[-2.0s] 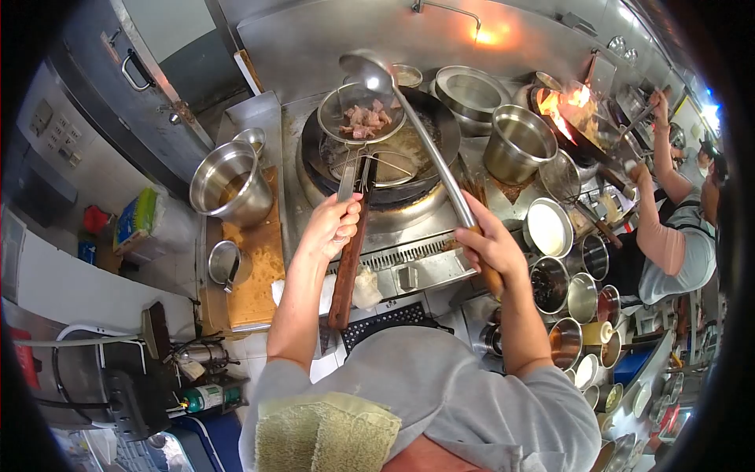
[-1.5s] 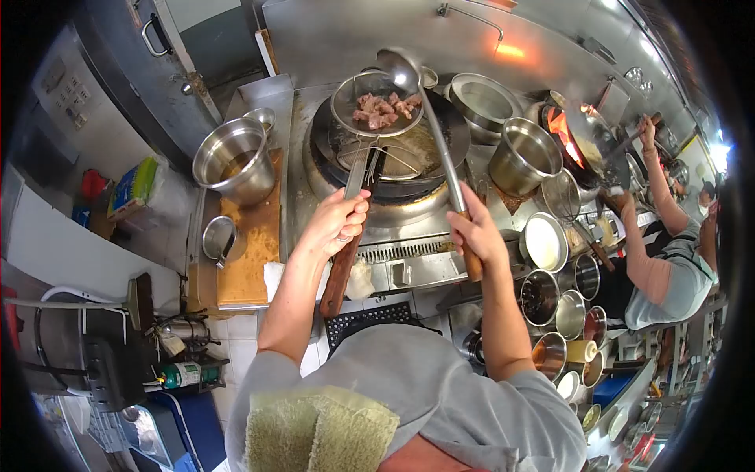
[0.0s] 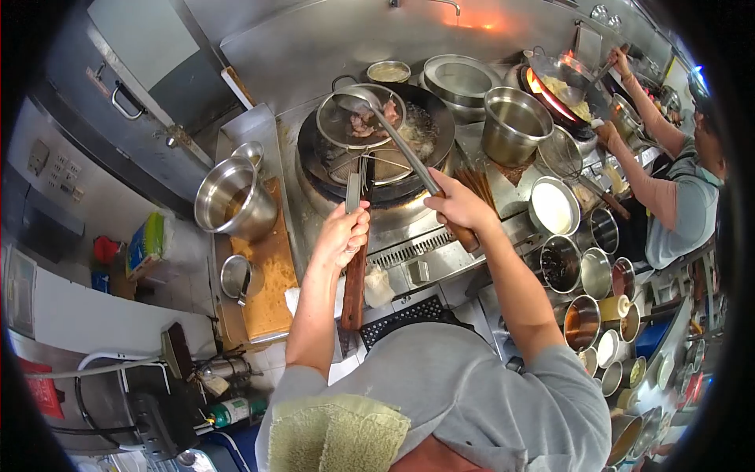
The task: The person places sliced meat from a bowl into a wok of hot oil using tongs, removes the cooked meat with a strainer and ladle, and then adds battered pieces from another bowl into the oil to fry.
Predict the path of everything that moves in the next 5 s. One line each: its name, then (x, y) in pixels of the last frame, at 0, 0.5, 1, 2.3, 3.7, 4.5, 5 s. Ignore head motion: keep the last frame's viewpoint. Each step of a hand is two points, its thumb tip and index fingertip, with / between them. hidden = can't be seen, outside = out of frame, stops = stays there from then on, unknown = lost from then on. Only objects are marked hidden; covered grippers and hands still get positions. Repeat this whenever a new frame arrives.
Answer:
fine mesh strainer with metal handle: (360, 118) (362, 110) (373, 107) (383, 107) (377, 81) (335, 84) (317, 108)
steel ladle with wooden handle: (401, 145) (415, 133) (420, 140) (432, 148) (440, 131) (480, 157) (480, 173)
sliced meat pieces: (373, 120) (371, 112) (385, 112) (394, 112) hidden hidden hidden
left hand: (361, 208)/(368, 203) (353, 208)/(362, 203) (359, 203)/(365, 200) (359, 196)/(366, 192) (341, 186)/(347, 181) (302, 188)/(306, 183) (315, 204)/(314, 197)
right hand: (431, 203)/(428, 173) (447, 211)/(445, 174) (444, 204)/(441, 173) (444, 196)/(446, 166) (458, 184)/(453, 164) (505, 219)/(501, 186) (526, 235)/(518, 193)

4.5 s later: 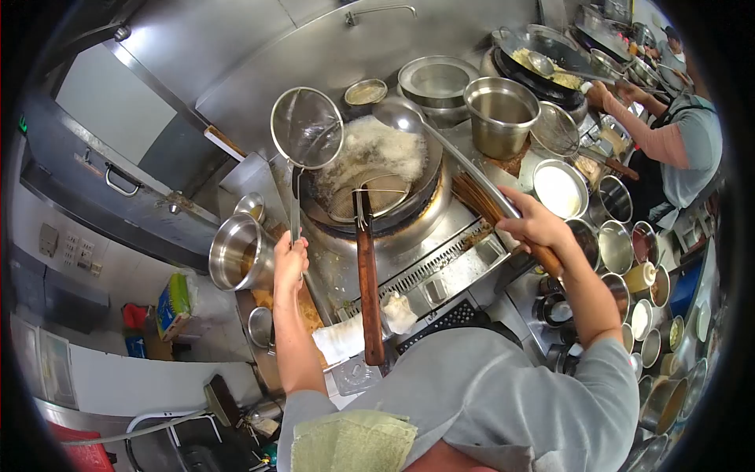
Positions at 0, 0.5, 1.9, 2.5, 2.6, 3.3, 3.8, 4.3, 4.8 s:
fine mesh strainer with metal handle: (307, 129) (297, 156) (331, 147) (350, 151) (354, 148) (354, 141) (346, 136) (316, 118) (309, 165)
steel ladle with wooden handle: (466, 169) (471, 186) (425, 170) (399, 149) (409, 141) (441, 129) (426, 135) (434, 116) (438, 139)
sliced meat pieces: hidden hidden hidden (364, 150) (369, 142) (365, 130) (356, 129) (323, 108) (318, 162)
left hand: (301, 239)/(304, 232) (319, 250)/(316, 243) (321, 228)/(322, 220) (353, 214)/(355, 208) (355, 210)/(359, 205) (348, 232)/(358, 220) (338, 243)/(352, 226) (325, 230)/(339, 218) (295, 235)/(306, 227)
right hand: (505, 228)/(495, 192) (530, 238)/(514, 196) (422, 212)/(434, 194) (400, 177)/(405, 175) (421, 183)/(423, 168) (467, 188)/(463, 162) (450, 188)/(445, 157) (465, 193)/(451, 157) (471, 200)/(461, 178)

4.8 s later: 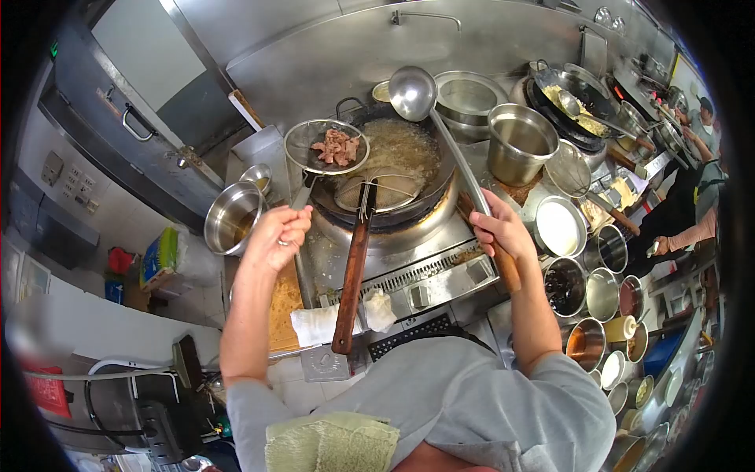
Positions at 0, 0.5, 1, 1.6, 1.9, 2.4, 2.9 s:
fine mesh strainer with metal handle: (327, 147) (359, 139) (355, 140) (340, 139) (351, 140) (344, 118) (344, 141)
steel ladle with wooden handle: (455, 151) (471, 164) (454, 134) (400, 114) (411, 117) (411, 138) (406, 153)
sliced meat pieces: (336, 147) (366, 139) (363, 138) (357, 132) (365, 135) (356, 113) (359, 135)
left hand: (298, 211)/(310, 206) (328, 194)/(340, 189) (340, 232)/(354, 224) (334, 251)/(347, 242) (340, 249)/(352, 239) (347, 244)/(357, 234) (347, 248)/(356, 240)
right hand: (474, 216)/(469, 193) (487, 228)/(482, 204) (471, 206)/(470, 172) (433, 161)/(425, 139) (436, 177)/(435, 147) (431, 202)/(437, 163) (427, 213)/(434, 178)

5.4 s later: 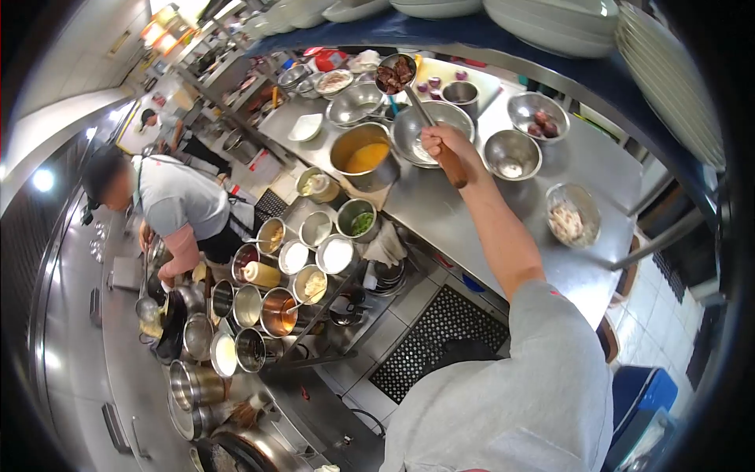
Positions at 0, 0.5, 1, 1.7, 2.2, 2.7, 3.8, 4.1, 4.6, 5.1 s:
fine mesh strainer with metal handle: hidden hidden hidden outside outside outside (196, 466) outside outside (196, 470)
steel ladle with wooden handle: hidden (380, 101) (381, 198) (301, 423) outside outside outside stops

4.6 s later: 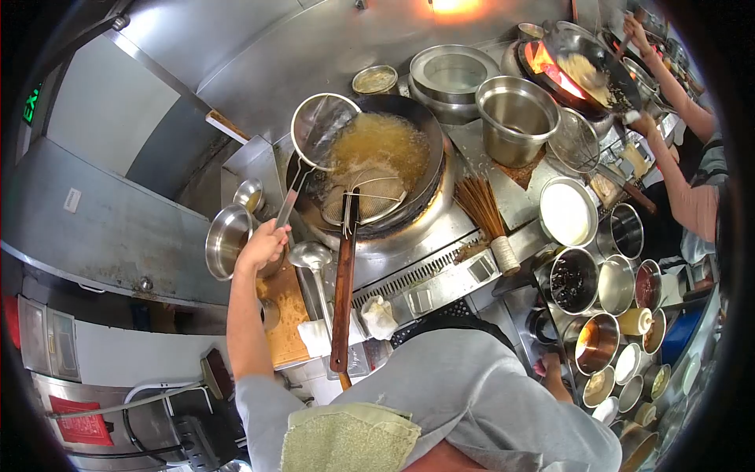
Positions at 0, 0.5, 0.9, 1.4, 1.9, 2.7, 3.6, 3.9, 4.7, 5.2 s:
fine mesh strainer with metal handle: (327, 132) (378, 135) (315, 108) (295, 141) (286, 136) (498, 76) hidden hidden hidden hidden
steel bowl of battered pieces: outside outside outside outside outside outside outside outside outside (470, 454)
left hand: (284, 230)/(288, 229) (327, 246)/(335, 244) (268, 232)/(277, 226) (257, 186)/(258, 186) (263, 196)/(264, 195) (540, 188)/(541, 180) (559, 450)/(558, 449) (555, 449)/(568, 442) outside (422, 430)/(420, 424)
right hand: (540, 354)/(538, 360) (557, 407)/(553, 410) (553, 386)/(549, 390) (548, 381)/(544, 384) (553, 422)/(548, 424) (569, 424)/(569, 424) (562, 456)/(566, 453) outside outside (547, 440)/(541, 434)

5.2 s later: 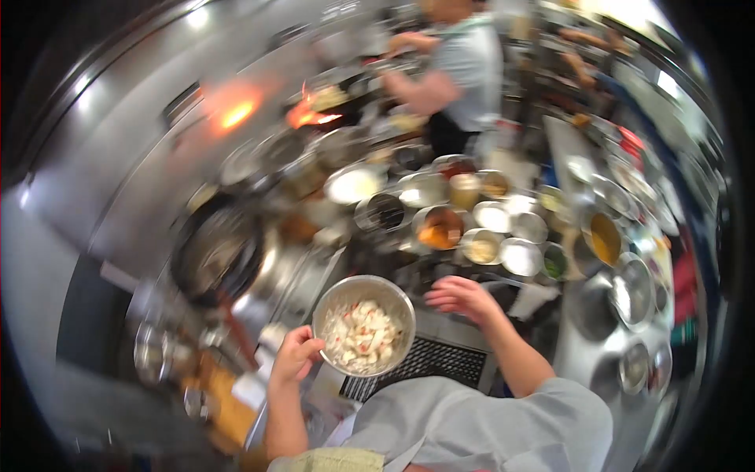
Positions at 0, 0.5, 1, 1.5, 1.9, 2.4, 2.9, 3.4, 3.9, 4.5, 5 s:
steel bowl of battered pieces: (363, 326) (196, 405) outside outside outside (200, 359) (196, 336) (182, 334) (191, 328) (189, 312) (194, 312)
metal tongs: hidden hidden (194, 400) (203, 408) (170, 365) (304, 270) (189, 293) (151, 273) (184, 241) (177, 267) (178, 274)
single battered piece: hidden hidden hidden hidden hidden hidden hidden (155, 301) (188, 252) (166, 258) (166, 258)
left hand: (319, 343)/(316, 341) (206, 438)/(197, 426) outside outside outside (215, 389)/(209, 384) (217, 361)/(214, 358) (201, 357)/(197, 351) (204, 353)/(197, 348) (201, 341)/(197, 335) (207, 342)/(204, 338)
right hand: (449, 289)/(443, 293) (492, 307)/(493, 310) (313, 366)/(308, 371) (200, 403)/(204, 411) (175, 357)/(175, 375) (326, 273)/(318, 258) (219, 270)/(204, 269) (160, 245)/(153, 246) (189, 225)/(190, 223) (190, 239)/(181, 238) (189, 247)/(187, 246)

